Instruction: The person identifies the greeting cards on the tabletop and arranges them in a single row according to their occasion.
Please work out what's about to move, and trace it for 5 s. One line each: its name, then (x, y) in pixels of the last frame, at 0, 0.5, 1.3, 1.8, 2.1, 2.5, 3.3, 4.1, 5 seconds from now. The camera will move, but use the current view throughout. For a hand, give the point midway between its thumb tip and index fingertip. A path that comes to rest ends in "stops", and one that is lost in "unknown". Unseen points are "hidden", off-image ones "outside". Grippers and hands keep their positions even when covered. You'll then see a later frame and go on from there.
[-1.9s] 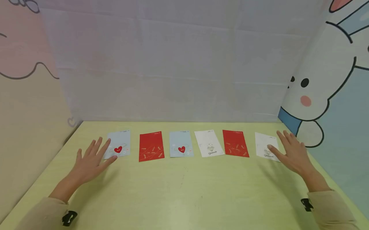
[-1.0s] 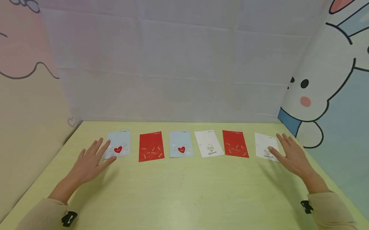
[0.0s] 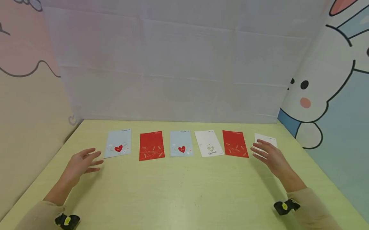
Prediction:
left hand: (96, 151) (96, 150) (97, 149) (98, 149) (98, 148) (100, 148) (100, 147) (105, 148) (111, 147)
right hand: (257, 141) (236, 143) (196, 142) (172, 139) (160, 139) (145, 140) (132, 145) (132, 146) (137, 142)

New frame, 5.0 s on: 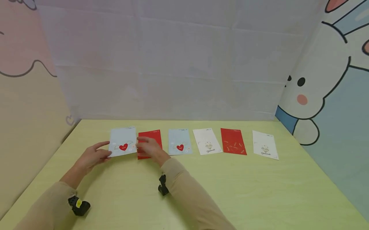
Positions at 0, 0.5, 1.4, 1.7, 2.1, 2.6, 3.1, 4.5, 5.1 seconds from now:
light blue card with red heart: (123, 142) (130, 147) (130, 160) (127, 166) (123, 174) (119, 181) stops
left hand: (109, 147) (115, 152) (116, 160) (113, 164) (110, 172) (106, 178) (105, 180) (106, 176) (118, 155)
right hand: (135, 141) (143, 143) (144, 156) (141, 161) (137, 168) (134, 174) (133, 174) (137, 166) (159, 151)

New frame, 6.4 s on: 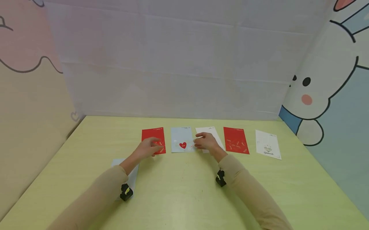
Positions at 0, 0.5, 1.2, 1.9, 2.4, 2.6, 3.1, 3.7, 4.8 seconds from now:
light blue card with red heart: (182, 139) (182, 139) (182, 140) (181, 138) (179, 137) (177, 137) (175, 140) (172, 146) (154, 170)
left hand: (161, 144) (172, 143) (171, 140) (171, 138) (167, 137) (166, 138) (162, 142) (158, 147) (141, 170)
right hand: (193, 139) (193, 139) (192, 140) (192, 140) (188, 139) (187, 139) (186, 142) (183, 146) (167, 168)

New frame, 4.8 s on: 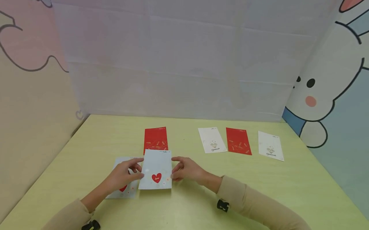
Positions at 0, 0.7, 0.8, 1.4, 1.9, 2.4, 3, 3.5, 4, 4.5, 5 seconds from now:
light blue card with red heart: (156, 169) (154, 176) stops
left hand: (143, 168) (142, 177) (141, 177) (141, 176) (141, 175) (141, 172) (143, 148) (142, 140) (144, 138) (148, 136) (147, 134)
right hand: (170, 167) (167, 174) (166, 174) (166, 174) (165, 174) (166, 170) (176, 147) (175, 138) (170, 137) (167, 138) (167, 138)

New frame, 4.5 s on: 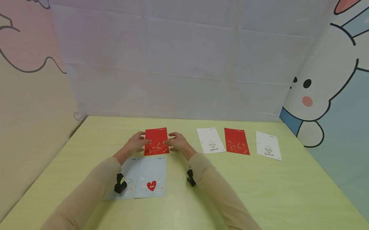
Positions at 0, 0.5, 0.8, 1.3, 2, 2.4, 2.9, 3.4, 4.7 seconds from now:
red card with gold wheat pattern: (156, 141) (157, 140) (159, 137) (164, 137) (176, 146) (184, 155) (188, 164) (188, 174) (188, 177)
left hand: (146, 137) (146, 135) (148, 133) (153, 132) (165, 141) (172, 152) (175, 162) (177, 171) (175, 178)
right hand: (166, 139) (166, 139) (167, 139) (172, 140) (185, 147) (192, 154) (197, 161) (198, 170) (197, 174)

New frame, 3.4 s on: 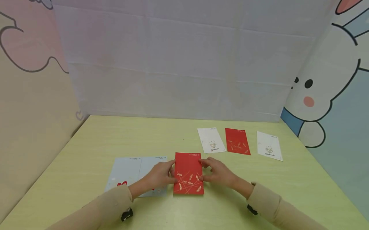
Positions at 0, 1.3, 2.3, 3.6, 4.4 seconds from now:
left hand: (177, 170) (176, 177) (176, 175) (210, 147) (231, 146)
right hand: (198, 169) (197, 173) (198, 173) (255, 141) (256, 144)

